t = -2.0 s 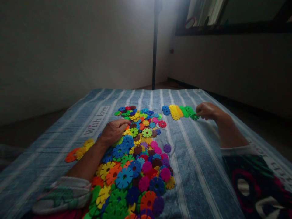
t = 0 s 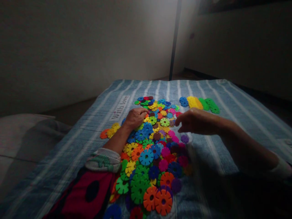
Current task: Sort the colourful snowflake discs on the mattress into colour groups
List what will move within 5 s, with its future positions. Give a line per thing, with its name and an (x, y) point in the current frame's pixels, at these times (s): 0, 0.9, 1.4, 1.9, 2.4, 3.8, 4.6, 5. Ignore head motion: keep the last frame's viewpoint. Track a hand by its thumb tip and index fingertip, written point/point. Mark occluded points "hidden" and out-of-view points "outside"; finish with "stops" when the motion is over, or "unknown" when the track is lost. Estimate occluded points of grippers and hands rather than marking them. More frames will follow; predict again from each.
right hand: (179, 130)/(176, 129) (155, 157)/(156, 158) (143, 163)/(144, 159) (152, 143)/(154, 142) (156, 114)/(156, 110) (161, 135)/(153, 125) (152, 137)/(151, 135) (152, 142)/(150, 141)

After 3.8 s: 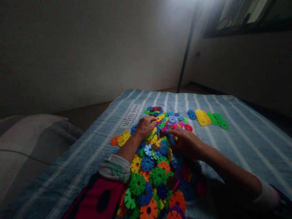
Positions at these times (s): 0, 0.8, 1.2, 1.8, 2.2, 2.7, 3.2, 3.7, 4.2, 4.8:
green snowflake disc: hidden hidden hidden hidden hidden (169, 144) (170, 141) (172, 138) stops
right hand: (172, 146)/(164, 135) (162, 148)/(161, 145) (163, 152)/(161, 151) (169, 140)/(167, 141) (172, 139)/(170, 137) (168, 149)/(168, 139) (172, 143)/(170, 138) (173, 138)/(169, 136) (175, 136)/(170, 130) (176, 136)/(172, 133)

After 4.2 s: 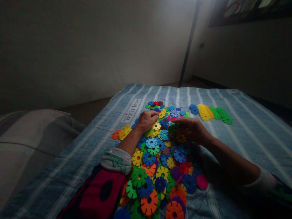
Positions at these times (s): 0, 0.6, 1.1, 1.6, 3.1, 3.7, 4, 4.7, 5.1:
green snowflake disc: (173, 128) (173, 130) (185, 120) (233, 115) (229, 120) stops
yellow snowflake disc: (171, 162) (171, 162) (171, 162) (171, 162) (171, 162) (171, 162) (170, 160) (180, 139) (218, 113)
right hand: (176, 130)/(171, 124) (177, 130)/(172, 127) (184, 121)/(179, 120) (237, 113)/(227, 114) (227, 115)/(225, 110) (182, 147)/(179, 150) (174, 160)/(176, 162) (180, 141)/(182, 145) (220, 111)/(217, 112)

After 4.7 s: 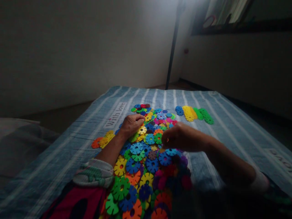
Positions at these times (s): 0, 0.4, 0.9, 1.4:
yellow snowflake disc: (164, 144) (200, 115) (195, 116) (194, 117)
right hand: (165, 146)/(167, 149) (202, 113)/(200, 114) (197, 115)/(196, 115) (199, 112)/(197, 113)

